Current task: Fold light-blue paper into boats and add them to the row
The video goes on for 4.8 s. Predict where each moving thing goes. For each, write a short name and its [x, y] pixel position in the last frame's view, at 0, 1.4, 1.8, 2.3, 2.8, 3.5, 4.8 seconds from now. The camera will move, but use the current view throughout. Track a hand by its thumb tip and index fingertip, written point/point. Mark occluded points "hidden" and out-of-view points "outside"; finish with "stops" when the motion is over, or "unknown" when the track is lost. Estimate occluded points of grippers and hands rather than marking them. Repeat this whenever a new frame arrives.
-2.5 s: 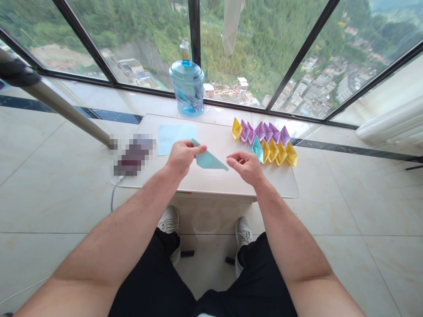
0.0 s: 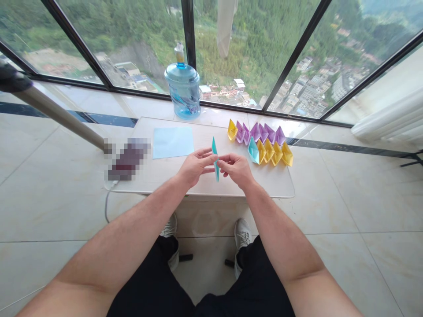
folded light-blue paper: [215, 159] [221, 165] [220, 164] [217, 162] [217, 162] [215, 164] [221, 174]
left hand: [220, 156]/[217, 152] [219, 155]/[220, 150] [219, 157]/[219, 150] [216, 160]/[216, 149] [214, 161]/[215, 149] [215, 158]/[215, 150] [217, 161]/[214, 162]
right hand: [216, 161]/[216, 161] [223, 161]/[217, 149] [221, 163]/[217, 150] [223, 163]/[218, 150] [222, 163]/[218, 149] [219, 163]/[217, 162] [220, 163]/[217, 166]

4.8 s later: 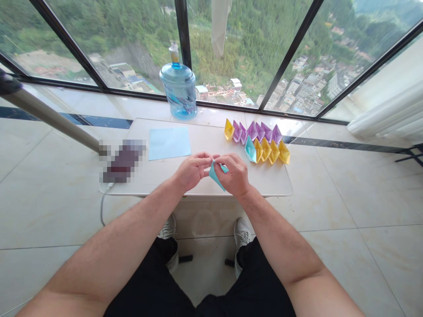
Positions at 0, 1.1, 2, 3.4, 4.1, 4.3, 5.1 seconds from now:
folded light-blue paper: [217, 174] [213, 177] [206, 167] [213, 170] [213, 170] [214, 173] [212, 169]
right hand: [217, 163]/[214, 166] [214, 165]/[214, 167] [215, 172]/[207, 169] [215, 161]/[217, 167] stops

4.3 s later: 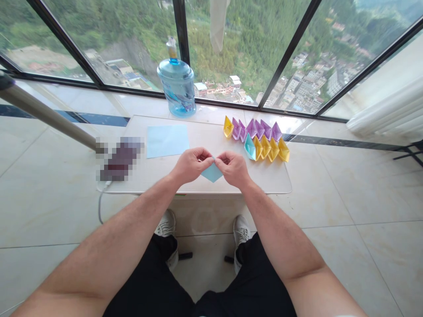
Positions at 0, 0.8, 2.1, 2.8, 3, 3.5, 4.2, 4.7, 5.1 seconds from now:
folded light-blue paper: [213, 171] [211, 166] [211, 158] [219, 155] [214, 157] [208, 153] [212, 156] [210, 158] [207, 158]
left hand: [215, 160]/[212, 162] [209, 158]/[203, 160] [204, 153]/[200, 156] [218, 158]/[212, 163] [217, 158]/[212, 160] [212, 153]/[209, 153] [215, 156]/[212, 156] [216, 156]/[212, 153] [216, 156]/[211, 157]
right hand: [214, 160]/[216, 164] [214, 158]/[217, 160] [217, 153]/[219, 158] [219, 154]/[224, 159] [215, 157]/[219, 159] [216, 155]/[218, 160] [218, 153]/[216, 158] [216, 154]/[215, 157] [215, 160]/[214, 158]

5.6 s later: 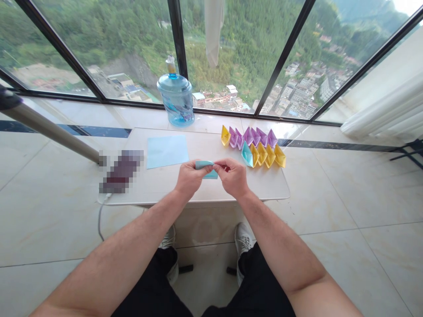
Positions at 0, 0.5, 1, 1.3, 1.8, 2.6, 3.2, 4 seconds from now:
folded light-blue paper: [208, 170] [210, 170] [210, 173] [211, 175] [205, 169] [212, 184] stops
left hand: [216, 167]/[212, 168] [217, 167]/[214, 166] [220, 171]/[217, 173] [220, 172]/[216, 174] [212, 165]/[209, 163] [201, 186]/[207, 184] [204, 186]/[206, 186] [210, 190]/[214, 189]
right hand: [214, 166]/[212, 166] [214, 163]/[214, 165] [214, 165]/[214, 167] [213, 166]/[214, 168] [212, 167]/[216, 170] [222, 188]/[217, 183] [221, 185]/[219, 187] [220, 189]/[216, 186]

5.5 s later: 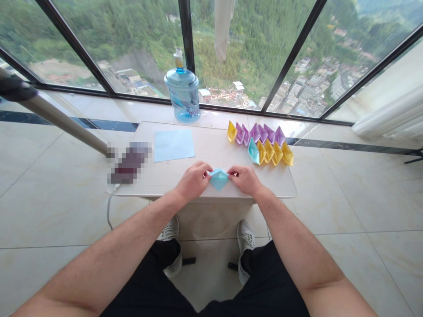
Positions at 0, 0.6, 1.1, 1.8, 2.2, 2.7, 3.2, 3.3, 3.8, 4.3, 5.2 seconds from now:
left hand: [208, 175]/[212, 175] [210, 172]/[211, 173] [211, 173]/[217, 173] [210, 183]/[222, 177] [209, 183]/[222, 177] [210, 190]/[218, 175] [210, 180]/[214, 173] [210, 179]/[212, 175] [210, 174]/[208, 178] [210, 173]/[207, 175] [215, 188]/[219, 179]
right hand: [230, 176]/[226, 177] [230, 174]/[227, 175] [229, 174]/[228, 175] [229, 174]/[234, 176] [228, 174]/[233, 175] [230, 174]/[235, 174] [230, 174]/[235, 175] [230, 174]/[233, 173] [230, 175]/[229, 177] stops

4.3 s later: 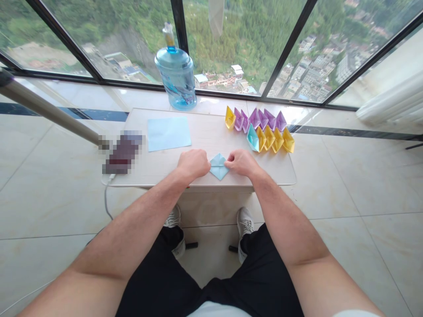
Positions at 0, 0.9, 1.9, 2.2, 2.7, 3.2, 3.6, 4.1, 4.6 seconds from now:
folded light-blue paper: [219, 166] [219, 166] [217, 164] [217, 159] [217, 152] [214, 156] [217, 153] [216, 157] [216, 160]
left hand: [207, 162]/[204, 164] [213, 177]/[217, 168] [206, 171]/[214, 160] [206, 167]/[215, 154] [216, 156]/[212, 157] [218, 159]/[214, 158] [213, 153]/[212, 150] [207, 154]/[207, 152] [215, 154]/[211, 151]
right hand: [227, 164]/[228, 165] [222, 163]/[226, 165] [229, 166]/[225, 161] [225, 161]/[225, 155] [220, 155]/[225, 161] [219, 157]/[223, 163] [223, 152]/[220, 155] [228, 156]/[223, 154] [229, 158]/[222, 157]

